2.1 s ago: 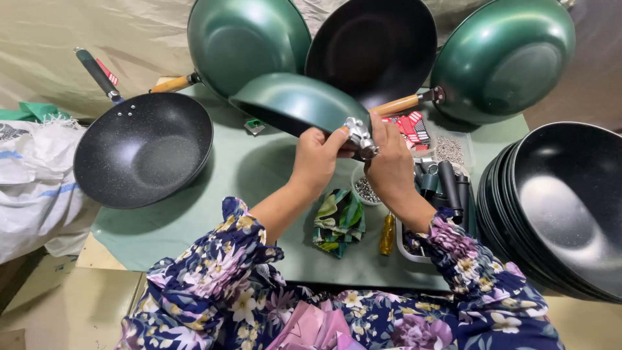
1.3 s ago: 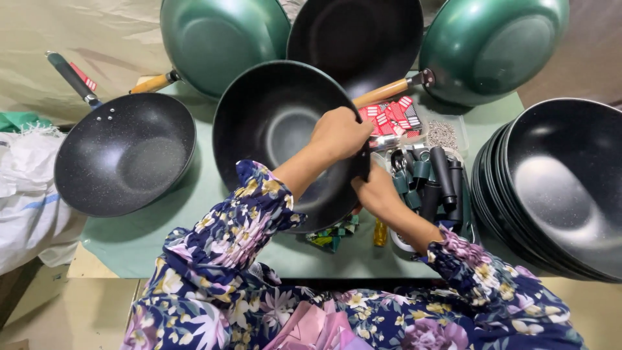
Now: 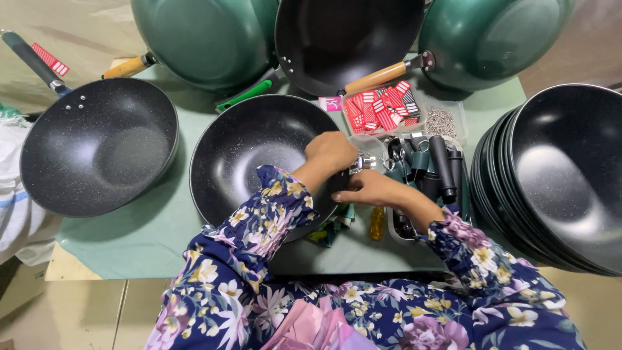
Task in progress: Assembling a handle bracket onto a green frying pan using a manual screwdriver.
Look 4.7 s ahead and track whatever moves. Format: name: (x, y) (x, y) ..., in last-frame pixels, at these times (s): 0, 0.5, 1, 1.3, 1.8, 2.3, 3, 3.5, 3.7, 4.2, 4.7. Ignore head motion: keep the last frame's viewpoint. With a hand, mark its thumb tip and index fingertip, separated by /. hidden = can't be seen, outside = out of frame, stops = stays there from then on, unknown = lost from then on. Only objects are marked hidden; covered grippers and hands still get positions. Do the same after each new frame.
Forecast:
yellow-handled screwdriver: (377, 221) (377, 221) (377, 221) (377, 221) (377, 221) (367, 230) (330, 156) (299, 149) (299, 156) stops
left hand: (353, 148)/(339, 150) (351, 141)/(336, 147) (350, 147)/(347, 156) (385, 181)/(386, 183) (369, 187)/(367, 194) (369, 189)/(367, 213) (338, 159)/(338, 150) (300, 159)/(299, 151) (298, 165)/(297, 157) stops
right hand: (336, 198)/(347, 197) (370, 178)/(367, 179) (379, 194)/(379, 194) (372, 196)/(376, 200) (363, 207)/(372, 212) (362, 201)/(376, 200) (365, 135)/(360, 130) (354, 143)/(353, 147) (357, 146)/(354, 149) stops

